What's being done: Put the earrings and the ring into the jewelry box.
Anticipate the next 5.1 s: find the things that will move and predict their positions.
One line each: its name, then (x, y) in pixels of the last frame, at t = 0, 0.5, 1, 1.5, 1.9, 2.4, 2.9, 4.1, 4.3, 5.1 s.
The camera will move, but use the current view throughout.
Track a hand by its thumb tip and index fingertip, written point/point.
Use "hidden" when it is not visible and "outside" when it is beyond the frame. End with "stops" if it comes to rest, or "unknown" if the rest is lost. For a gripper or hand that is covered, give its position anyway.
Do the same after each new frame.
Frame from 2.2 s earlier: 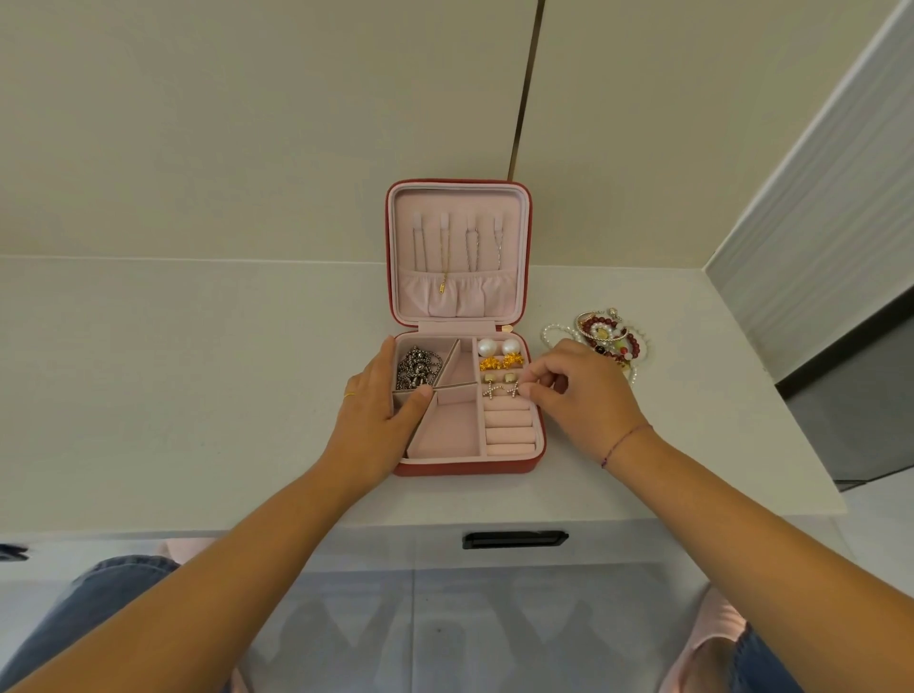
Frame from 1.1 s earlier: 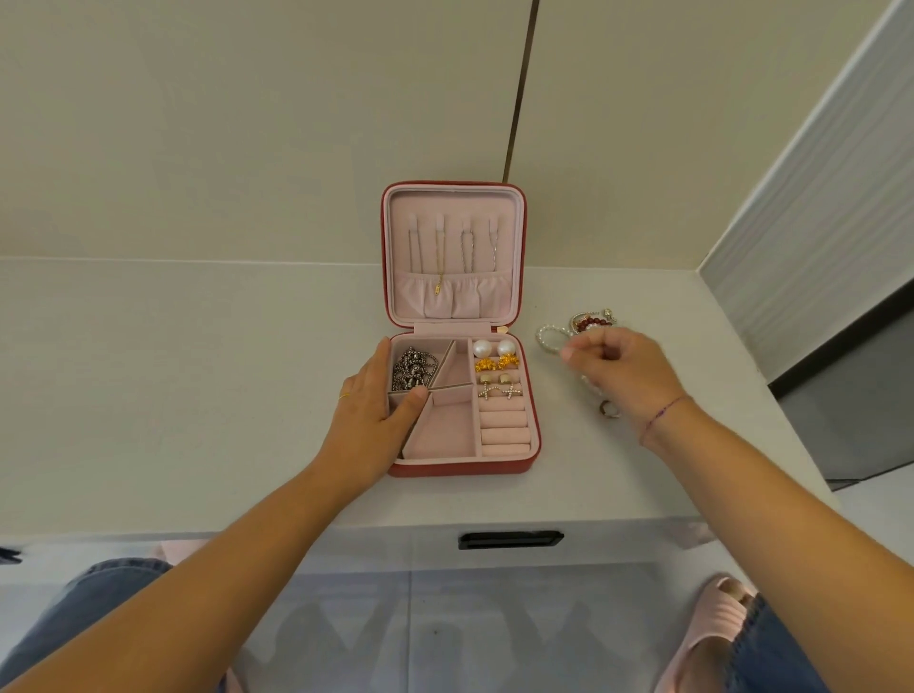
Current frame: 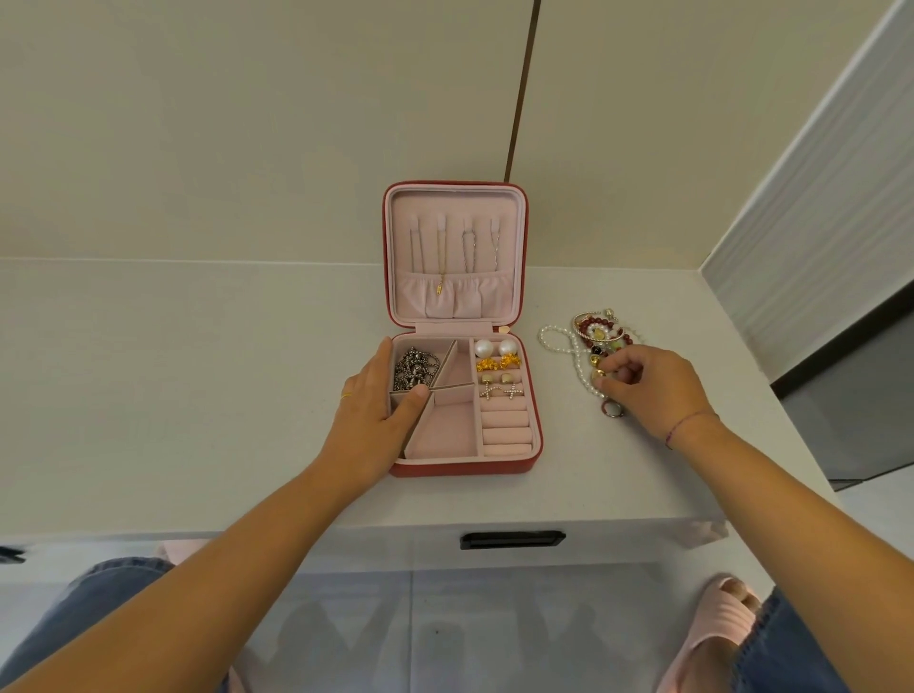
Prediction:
gold and white earring: (600, 374) (499, 420) (495, 422) (490, 416) (492, 422) (494, 426) (503, 424) (490, 411) (492, 404) hidden
right hand: (596, 378)/(599, 367) (497, 429)/(498, 414) (496, 430)/(490, 422) (487, 420)/(489, 416) (496, 415)/(489, 410) (485, 436)/(478, 421) (505, 430)/(480, 422) (486, 416)/(478, 402) (493, 406)/(490, 395) (492, 406)/(487, 414)

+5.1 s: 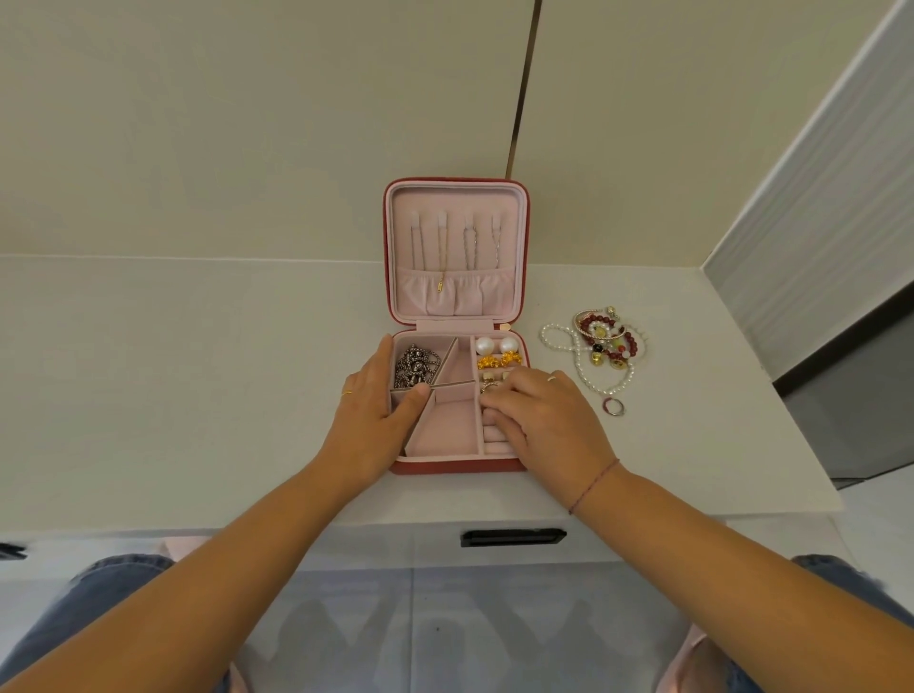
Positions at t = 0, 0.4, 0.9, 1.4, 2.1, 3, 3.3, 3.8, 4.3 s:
gold and white earring: (596, 357) (596, 357) (596, 357) (597, 357) (514, 405) stops
right hand: (493, 404)/(488, 412) (489, 412)/(483, 418) (597, 358)/(598, 336) (596, 360)/(601, 360) (501, 408)/(516, 400) (513, 399)/(505, 393) (515, 403)/(515, 401) (521, 408)/(508, 404) (605, 356)/(599, 349)

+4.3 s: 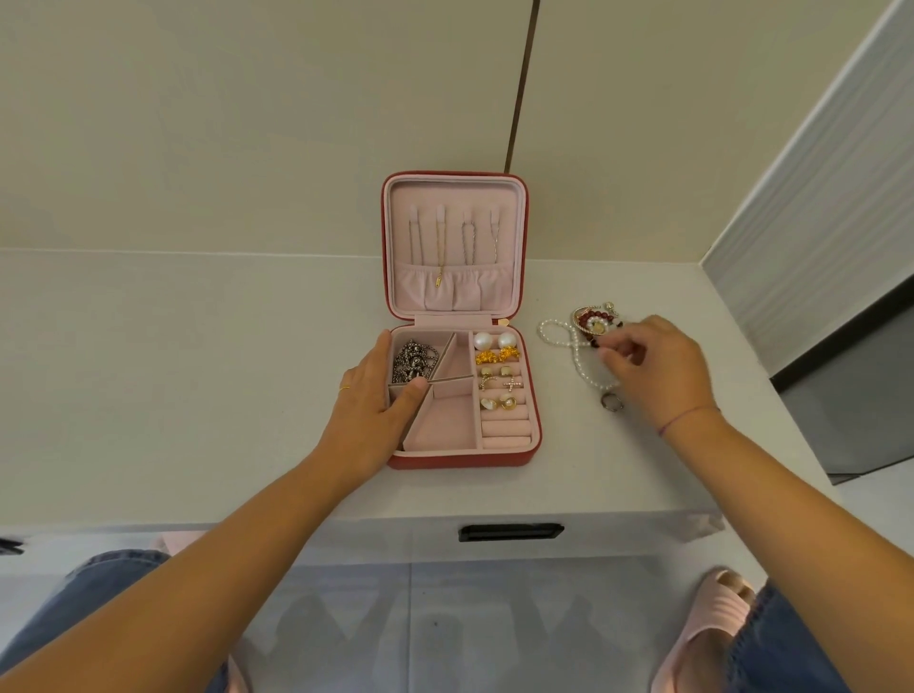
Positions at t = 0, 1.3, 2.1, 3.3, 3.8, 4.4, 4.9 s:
round black and gold earring: hidden (547, 412) (536, 407) (506, 416) (489, 419) stops
right hand: (603, 351)/(597, 344) (548, 401)/(543, 386) (528, 405)/(537, 406) (505, 416)/(511, 408) (493, 421)/(492, 416) (617, 353)/(615, 331) (586, 305)/(579, 289)

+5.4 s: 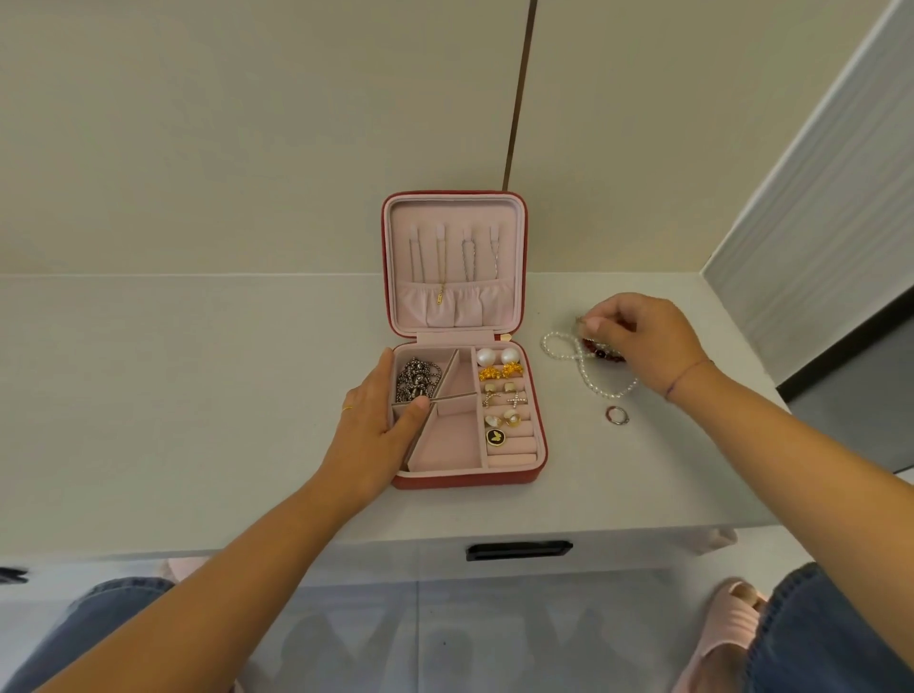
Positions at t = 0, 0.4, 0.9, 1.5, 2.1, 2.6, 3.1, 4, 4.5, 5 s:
gold openwork ring: (583, 327) (501, 439) (498, 449) stops
round black and gold earring: hidden hidden hidden hidden hidden (602, 340) (602, 340) (597, 335) (562, 381) (523, 425)
thin silver beaded bangle: (596, 331) (596, 331) (596, 331) (596, 331) (598, 326) (605, 327) (594, 380) stops
right hand: (587, 322)/(583, 324) (507, 441)/(503, 432) (505, 449)/(503, 443) (490, 443)/(502, 443) (593, 338)/(594, 327) (616, 324)/(615, 322) (597, 404)/(597, 400) (596, 331)/(599, 334) (556, 389)/(557, 376) (527, 431)/(521, 420)

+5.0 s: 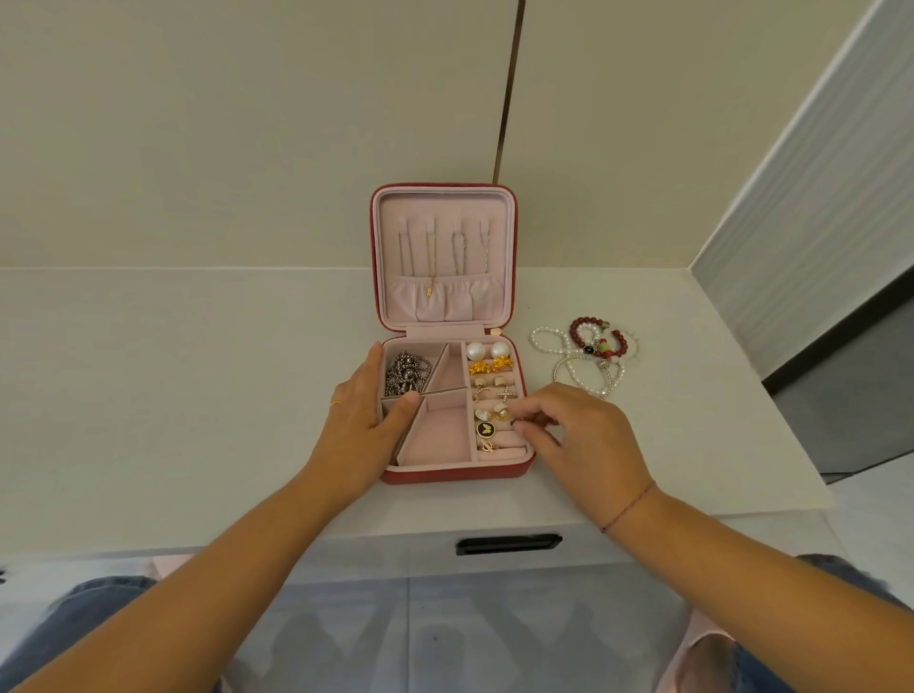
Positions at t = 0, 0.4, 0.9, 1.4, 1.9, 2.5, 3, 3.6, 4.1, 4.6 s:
silver band ring: (606, 409) (606, 409) (606, 409) (606, 409) (604, 410) (602, 409) (600, 411) (515, 438) stops
right hand: (517, 425)/(511, 413) (511, 415)/(512, 423) (527, 429)/(511, 412) (567, 403)/(567, 384) (600, 406)/(604, 396) (597, 408)/(599, 395) (594, 412)/(590, 399) (524, 430)/(499, 421) (513, 442)/(497, 423) (514, 438)/(510, 433)

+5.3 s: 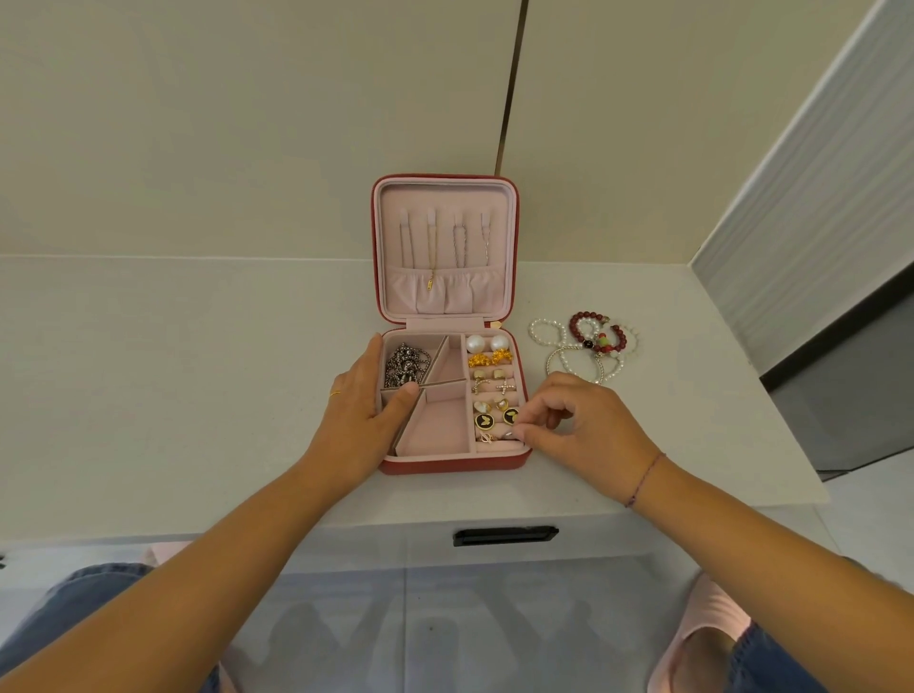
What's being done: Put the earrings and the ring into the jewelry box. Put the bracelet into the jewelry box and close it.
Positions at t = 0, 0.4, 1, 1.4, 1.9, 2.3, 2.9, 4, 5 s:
thin silver beaded bangle: hidden (573, 369) (575, 362) (469, 391) (437, 428) stops
red bead bracelet: (597, 332) (597, 332) (597, 332) (597, 332) (597, 332) (597, 332) (597, 332) (607, 322) (436, 420)
left hand: (413, 375)/(391, 323) (414, 372)/(402, 329) (424, 418)/(405, 341) (425, 409)/(414, 336) (419, 398)/(400, 337) (416, 398)/(403, 339) (419, 403)/(406, 337) (426, 391)/(413, 340) (417, 376)/(417, 336)
right hand: (510, 430)/(516, 426) (592, 361)/(599, 364) (595, 338)/(597, 345) (496, 367)/(497, 371) (451, 396)/(446, 398) (442, 393)/(435, 394) (453, 390)/(431, 385) (594, 321)/(594, 318) (445, 388)/(438, 388)

